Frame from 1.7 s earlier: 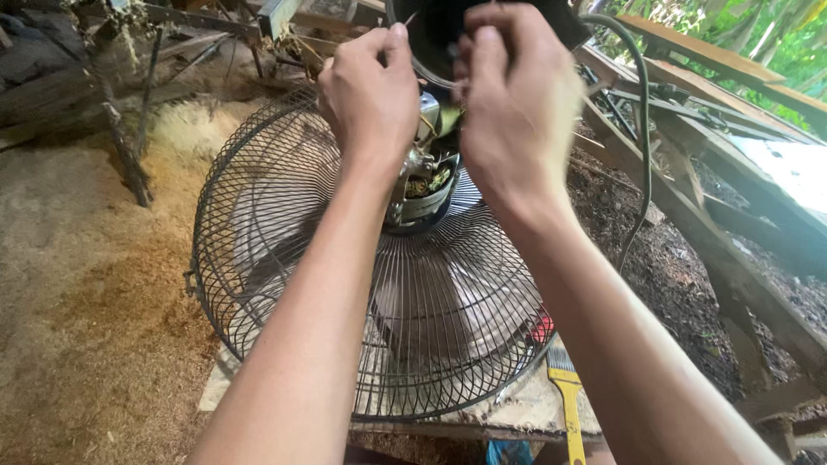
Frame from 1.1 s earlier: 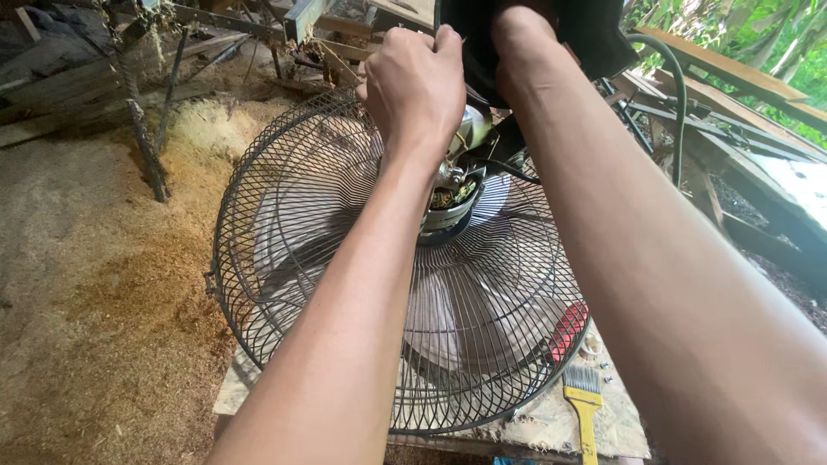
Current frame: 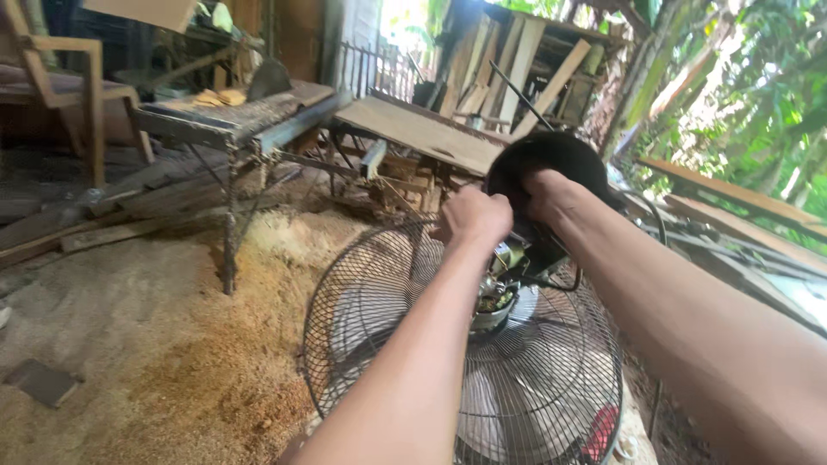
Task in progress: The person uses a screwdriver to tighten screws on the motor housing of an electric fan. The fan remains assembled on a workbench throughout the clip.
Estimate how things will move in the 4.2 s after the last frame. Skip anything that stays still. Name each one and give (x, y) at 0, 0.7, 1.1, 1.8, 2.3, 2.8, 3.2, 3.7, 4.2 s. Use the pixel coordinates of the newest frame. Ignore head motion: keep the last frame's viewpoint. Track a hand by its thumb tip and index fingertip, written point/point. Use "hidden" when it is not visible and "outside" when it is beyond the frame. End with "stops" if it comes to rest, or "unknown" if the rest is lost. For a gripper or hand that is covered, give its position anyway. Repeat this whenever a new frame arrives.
black plastic motor cover: (549, 183) (545, 193) (555, 193) (563, 192) (561, 189) (574, 188) (579, 190) stops
left hand: (498, 193)/(484, 200) (492, 212)/(478, 211) (498, 219)/(486, 215) (500, 196)/(488, 193) (496, 212)/(493, 215) (511, 200)/(508, 215) (515, 199)/(507, 200) (515, 196)/(507, 201) (514, 202)/(508, 209)
right hand: (520, 167)/(516, 172) (516, 180)/(509, 182) (527, 184)/(530, 178) (528, 183)/(525, 180) (517, 184)/(516, 180) (531, 182)/(529, 180) (536, 187)/(535, 186) (529, 189)/(527, 191) (539, 179)/(537, 182)

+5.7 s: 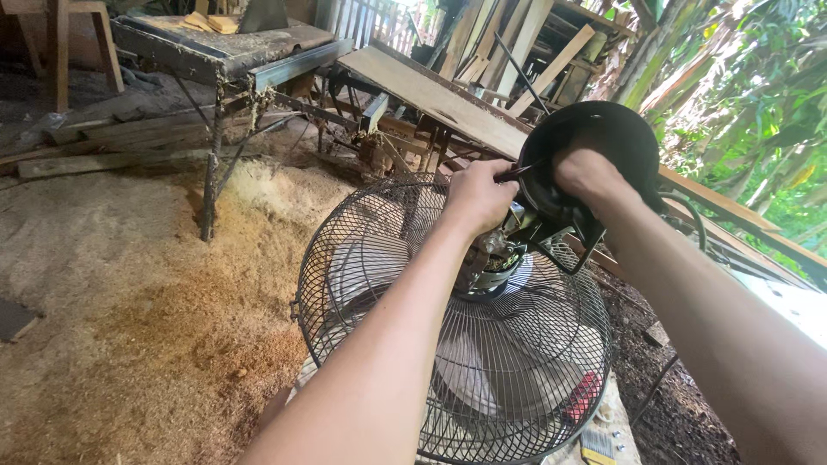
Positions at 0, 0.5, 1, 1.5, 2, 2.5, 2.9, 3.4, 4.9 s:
black plastic motor cover: (589, 160) (592, 162) (593, 181) stops
left hand: (515, 186)/(511, 167) (513, 214)/(491, 166) (480, 282)/(455, 226) (456, 303)/(447, 254) (446, 307)/(448, 262) (445, 296)/(450, 251) (443, 300)/(449, 255) (441, 300)/(450, 265) (446, 303)/(456, 279)
right hand: (559, 163)/(562, 164) (550, 187)/(554, 174) (589, 302)/(595, 284) (531, 327)/(548, 307) (548, 324)/(541, 317) (535, 305)/(532, 295) (539, 300)/(529, 285) (511, 273)/(509, 258) (606, 360)/(599, 334)

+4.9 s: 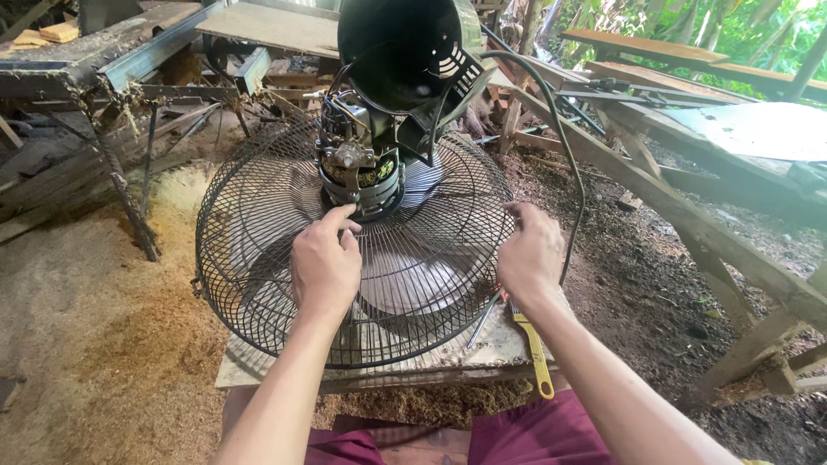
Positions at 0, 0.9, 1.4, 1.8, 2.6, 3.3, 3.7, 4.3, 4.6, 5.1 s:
red-handled screwdriver: (500, 293) (505, 278) (520, 262) (529, 248) (496, 219) (390, 198) (382, 159) (341, 102) stops
left hand: (347, 233)/(350, 208) (346, 232)/(351, 210) (349, 233)/(353, 210) (348, 234)/(351, 209) (348, 235)/(354, 214) (353, 238)/(356, 220) (373, 240)/(385, 226) (352, 185)/(348, 176) (349, 180)/(342, 171) (345, 174)/(340, 170)
right hand: (522, 230)/(513, 208) (518, 269)/(518, 248) (532, 240)/(540, 236) (548, 224)/(550, 225) (511, 180)/(492, 194) (394, 154)/(377, 150) (389, 105)/(374, 94) (337, 70)/(338, 34) stops

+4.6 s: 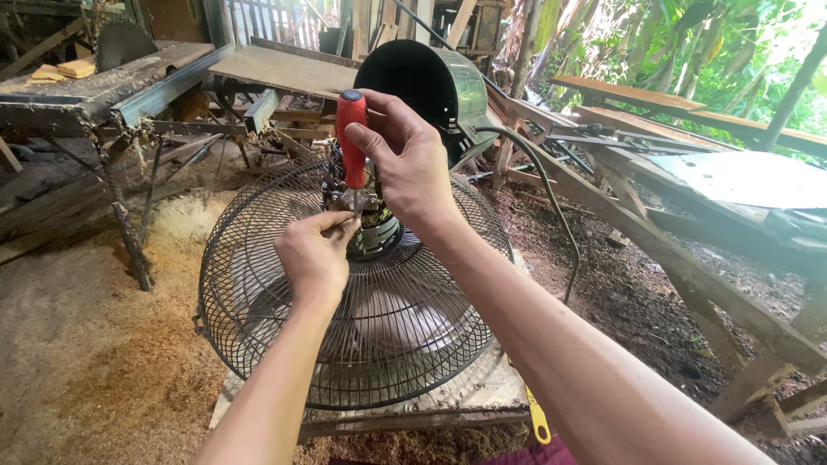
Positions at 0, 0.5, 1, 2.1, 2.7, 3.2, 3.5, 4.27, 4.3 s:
red-handled screwdriver: (353, 152) (352, 152) (342, 158) (344, 151) (338, 133) (340, 139) (339, 138) (357, 143) (354, 142)
left hand: (354, 220)/(348, 211) (350, 214)/(346, 210) (354, 220)/(349, 217) (367, 121)/(351, 104) (366, 117)/(336, 97) (363, 114)/(354, 99) (368, 112)/(331, 103) (373, 108)/(381, 103) (374, 109)/(379, 106)
right hand: (350, 126)/(353, 91) (348, 128)/(352, 92) (336, 144)/(340, 103) (353, 155)/(351, 129) (364, 152)/(349, 119) (355, 155)/(345, 122) (354, 157)/(335, 133) (356, 160)/(353, 144) (358, 161)/(353, 143)

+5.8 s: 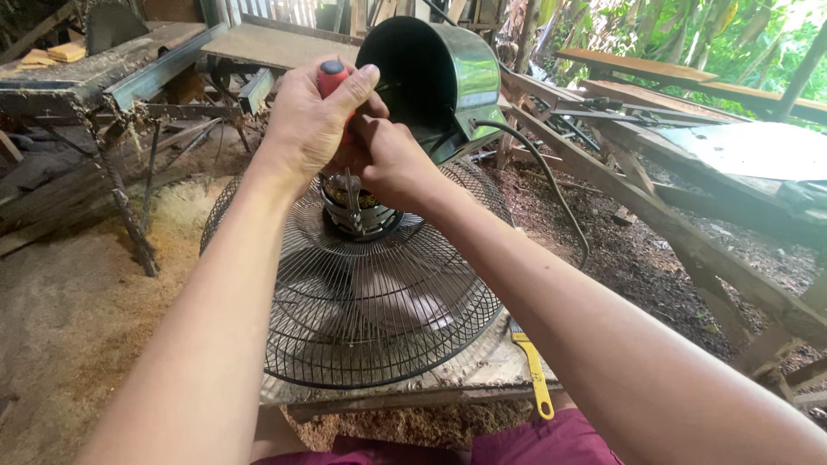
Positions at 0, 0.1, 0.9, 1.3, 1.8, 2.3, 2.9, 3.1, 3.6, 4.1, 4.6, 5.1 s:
red-handled screwdriver: (340, 116) (341, 114) (346, 116) (348, 113) (338, 117) (352, 119) (345, 120) (345, 118) (350, 120) (360, 121) (362, 116) (362, 107)
left hand: (376, 66)/(375, 93) (373, 70)/(368, 96) (357, 54)/(371, 84) (364, 36)/(373, 64) (348, 38)/(358, 76) (380, 64)/(381, 74) (365, 88)/(370, 62) (369, 92)/(359, 78) (372, 84)/(365, 66) (387, 105)/(365, 89) (356, 104)/(364, 74) (380, 117)/(348, 87)
right hand: (356, 159)/(345, 126) (346, 153)/(342, 114) (347, 177)/(345, 165) (349, 157)/(348, 143) (339, 162)/(341, 155) (345, 153)/(340, 147) (342, 150)/(337, 148) (342, 158)/(344, 151) (341, 157)/(345, 152) (360, 174)/(357, 166) (350, 160)/(352, 160) (357, 155)/(354, 143)

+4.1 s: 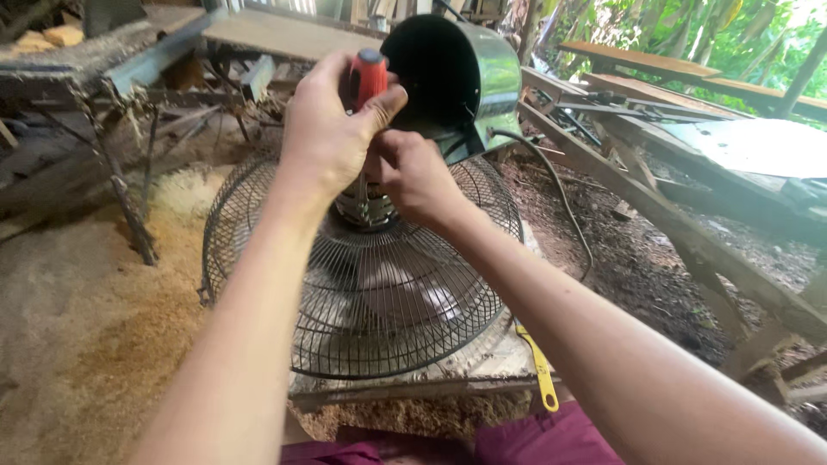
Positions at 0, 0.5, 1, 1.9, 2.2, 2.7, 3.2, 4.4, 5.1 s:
left hand: (398, 98)/(376, 82) (368, 96)/(376, 66) (391, 110)/(358, 79) (377, 99)/(382, 61) (377, 99)/(356, 70) (365, 106)/(354, 77) (368, 109)/(349, 78) (372, 103)/(367, 68) (387, 119)/(367, 93)
right hand: (368, 167)/(365, 159) (359, 153)/(360, 153) (367, 148)/(363, 135) (365, 154)/(364, 141) (362, 150)/(359, 141) (361, 156)/(359, 143) (361, 158)/(359, 137) (365, 152)/(360, 138) (361, 150)/(361, 135)

